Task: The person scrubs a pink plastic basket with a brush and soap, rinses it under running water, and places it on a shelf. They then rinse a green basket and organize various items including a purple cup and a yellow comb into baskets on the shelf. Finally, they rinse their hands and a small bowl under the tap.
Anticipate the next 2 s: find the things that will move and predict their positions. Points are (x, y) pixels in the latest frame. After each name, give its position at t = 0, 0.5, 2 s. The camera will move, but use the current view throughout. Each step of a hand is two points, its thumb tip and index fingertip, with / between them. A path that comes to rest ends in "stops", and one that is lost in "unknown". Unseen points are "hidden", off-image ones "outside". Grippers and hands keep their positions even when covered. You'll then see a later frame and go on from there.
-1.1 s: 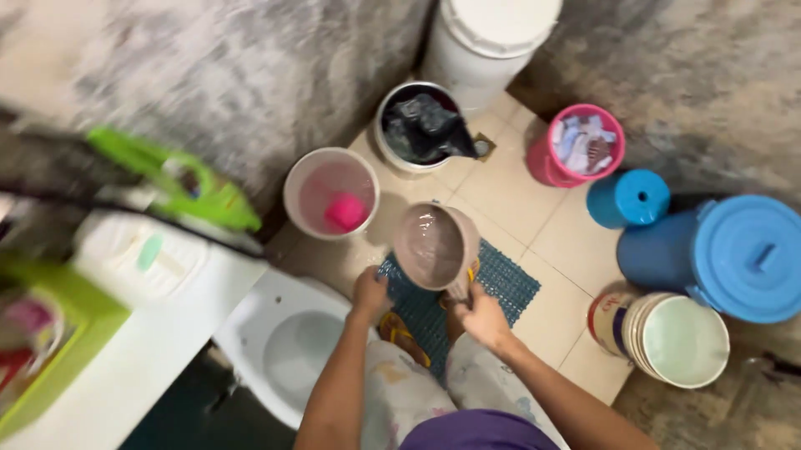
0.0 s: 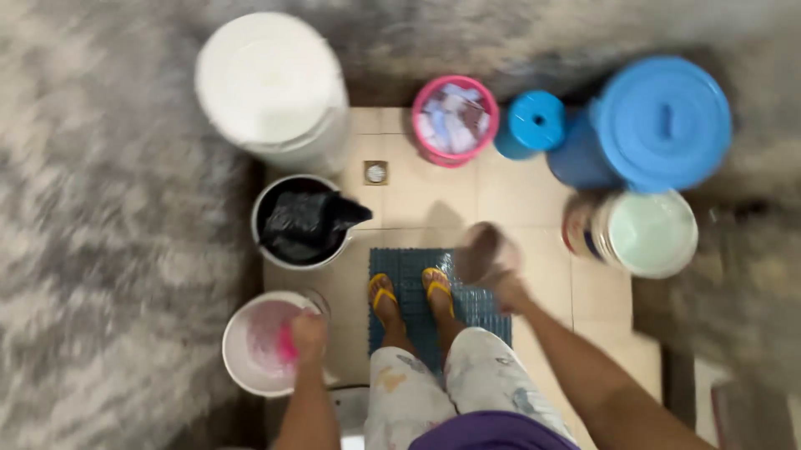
brownish-pink plastic water dipper: (484, 255) (649, 226) (618, 218)
left hand: (318, 306)/(318, 311) (418, 269)/(417, 250) (276, 258)/(271, 248)
right hand: (487, 289)/(488, 284) (671, 250)/(675, 246) (454, 259)/(453, 260)

